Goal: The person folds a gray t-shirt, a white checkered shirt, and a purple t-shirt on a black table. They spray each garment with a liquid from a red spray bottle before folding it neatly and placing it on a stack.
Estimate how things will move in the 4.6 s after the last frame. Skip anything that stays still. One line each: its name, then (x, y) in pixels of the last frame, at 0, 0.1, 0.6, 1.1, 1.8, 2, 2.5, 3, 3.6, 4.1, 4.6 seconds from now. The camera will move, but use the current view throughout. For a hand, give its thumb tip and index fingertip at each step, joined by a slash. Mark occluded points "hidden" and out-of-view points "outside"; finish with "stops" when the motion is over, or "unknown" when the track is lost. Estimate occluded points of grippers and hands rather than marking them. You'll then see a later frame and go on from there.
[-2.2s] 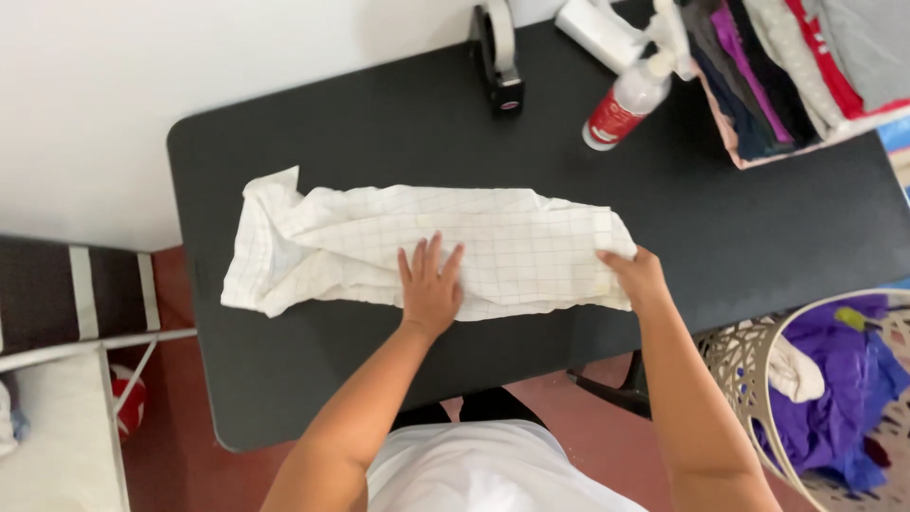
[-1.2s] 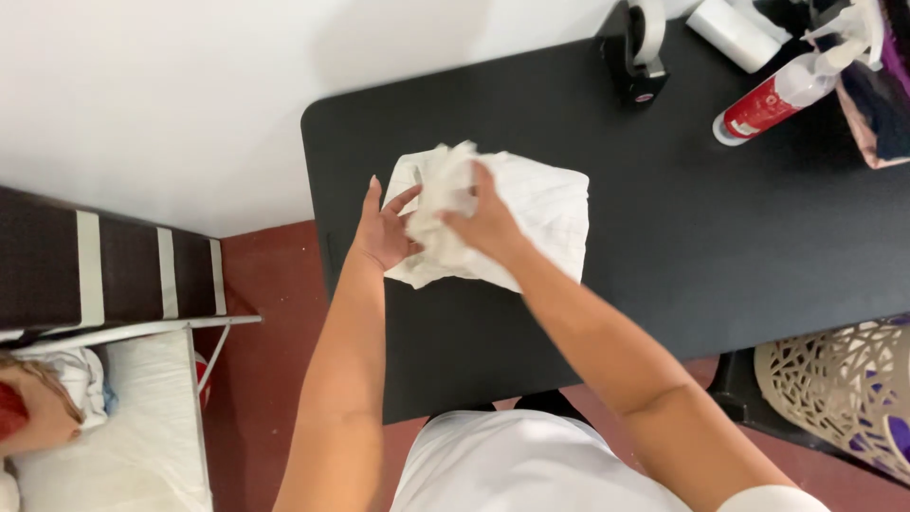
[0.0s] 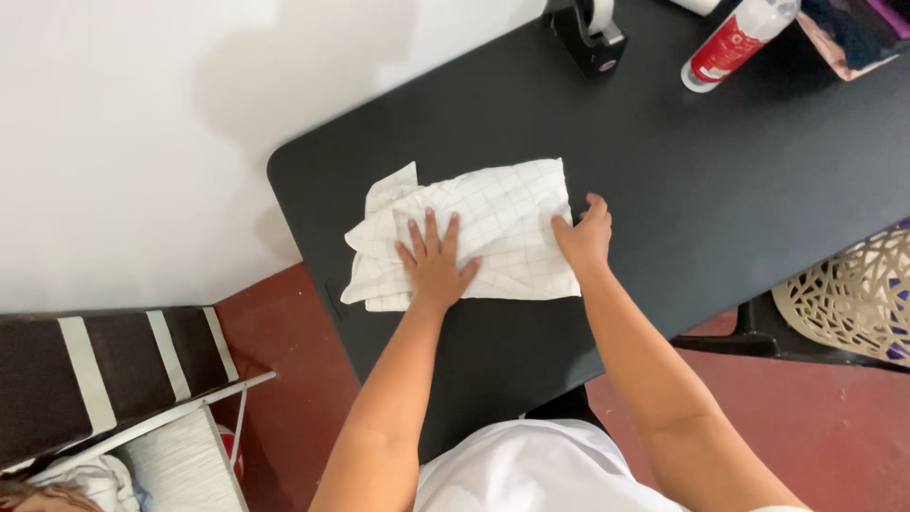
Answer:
white checkered garment: (466, 232) (465, 233) (546, 255) (753, 310) outside outside outside outside outside outside outside
left hand: (477, 263)/(454, 219) (477, 262)/(452, 216) (534, 296)/(529, 266) (718, 311)/(737, 311) outside outside outside outside outside outside outside
right hand: (554, 220)/(589, 197) (550, 226)/(568, 221) (639, 267)/(656, 243) (895, 416)/(871, 372) outside outside outside outside outside outside outside

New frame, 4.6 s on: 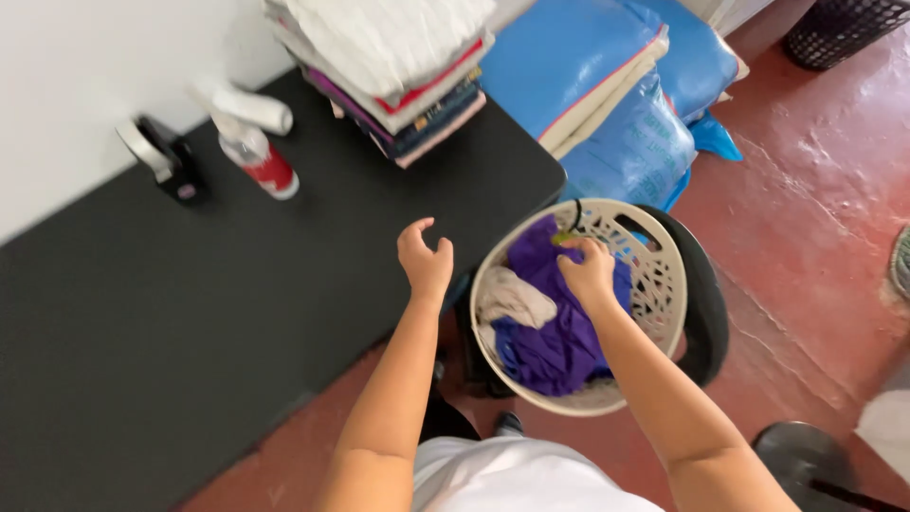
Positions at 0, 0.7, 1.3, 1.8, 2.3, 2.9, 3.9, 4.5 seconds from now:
purple long-sleeve t-shirt: (555, 320) (560, 303) (603, 329) (614, 307) (388, 393) outside hidden (125, 343)
left hand: (445, 243)/(433, 221) (526, 341)/(531, 315) (580, 369)/(572, 319) (574, 283)/(578, 261) (229, 374)/(222, 345) outside outside (54, 444)/(41, 464)
right hand: (560, 258)/(563, 245) (570, 327)/(575, 309) (640, 309)/(660, 312) (683, 298)/(696, 224) (506, 277)/(494, 277) (309, 377)/(306, 353) unknown

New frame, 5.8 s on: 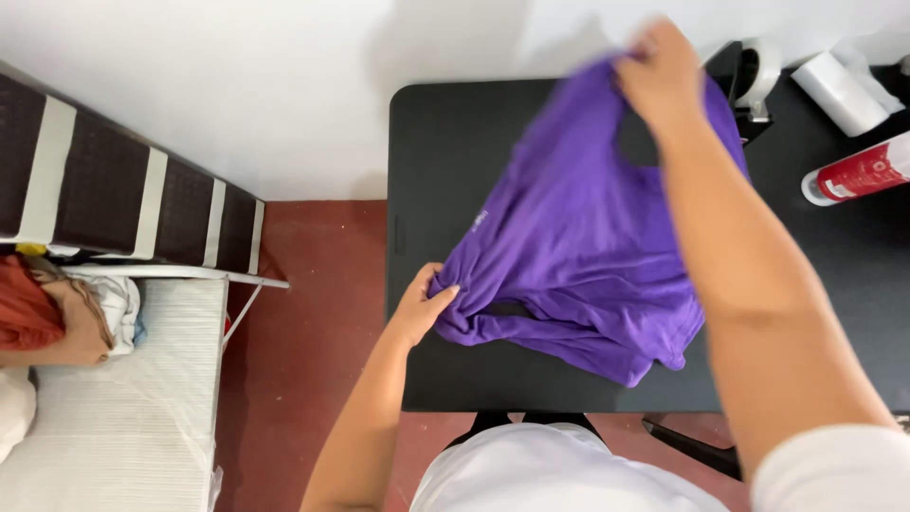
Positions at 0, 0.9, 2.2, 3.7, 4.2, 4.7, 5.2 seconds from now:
purple long-sleeve t-shirt: (590, 235) (527, 229) (538, 256) (558, 273) (555, 254) (552, 245) (534, 242)
left hand: (451, 289)/(450, 273) (442, 321)/(431, 295) (468, 417)/(468, 396) (456, 184)/(440, 152) (461, 153)/(431, 108) (444, 294)/(449, 274) (367, 361)/(351, 333)
right hand: (620, 71)/(628, 62) (636, 313)/(679, 309) (704, 313)/(717, 303) (625, 168)/(641, 134) (633, 132)/(651, 99) (609, 270)/(628, 226) (650, 353)/(650, 302)

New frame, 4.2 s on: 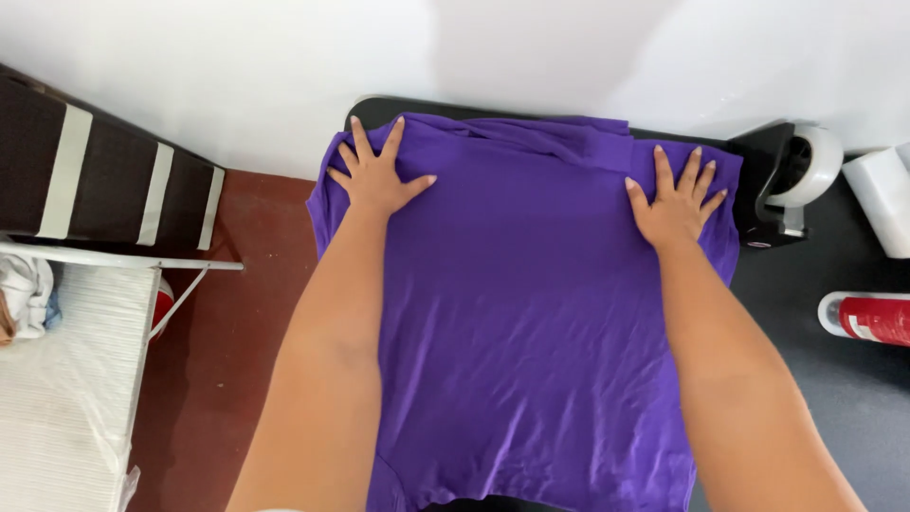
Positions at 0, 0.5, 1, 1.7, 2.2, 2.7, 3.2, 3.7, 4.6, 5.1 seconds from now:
purple long-sleeve t-shirt: (523, 306) (517, 311) (497, 306) (522, 326) stops
spray bottle with red label: (879, 317) (879, 317) (879, 317) (879, 317) outside outside (534, 436) (396, 425) outside (639, 498)
left hand: (429, 182)/(399, 122) (386, 347)/(394, 326) (288, 410)/(274, 376) (584, 445)/(599, 409) (601, 465)/(606, 426) (581, 445)/(593, 415) (395, 433)/(393, 405) (372, 417)/(377, 388) (363, 410)/(373, 399) (365, 416)/(372, 403)
right hand: (632, 184)/(659, 149) (576, 348)/(606, 303) (607, 441)/(616, 387) (794, 302)/(841, 299) (901, 254)/outside (695, 431)/(691, 373) (497, 350)/(520, 321) (364, 363)/(398, 323) (568, 475)/(598, 437) (642, 415)/(688, 394)

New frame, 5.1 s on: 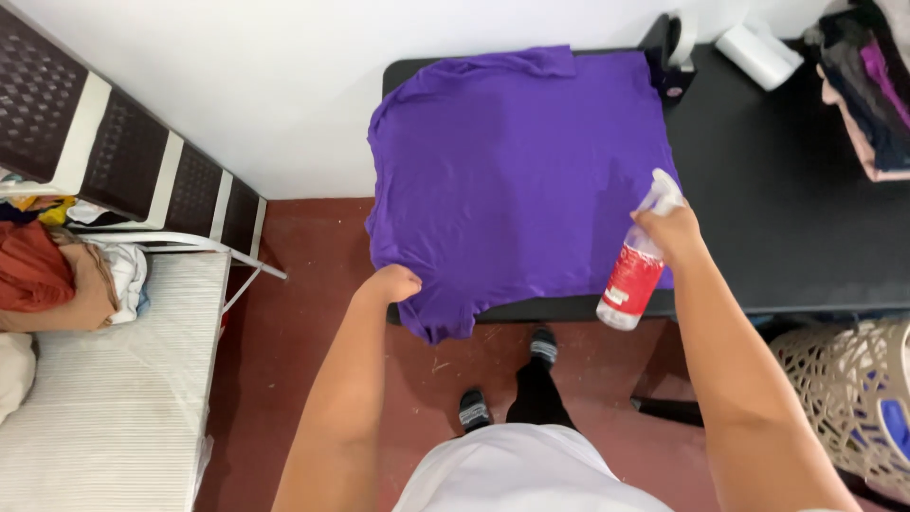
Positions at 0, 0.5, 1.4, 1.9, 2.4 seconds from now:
spray bottle with red label: (637, 266) (581, 172) (729, 96) (741, 102) (746, 98)
left hand: (415, 288)/(418, 287) (453, 249)/(441, 234) (568, 221)/(554, 204) (561, 224)/(550, 211) (468, 234)/(471, 228)
right hand: (625, 213)/(659, 199) (551, 140)/(562, 113) (720, 72)/(745, 57) (734, 73)/(784, 58) (646, 207)/(681, 191)

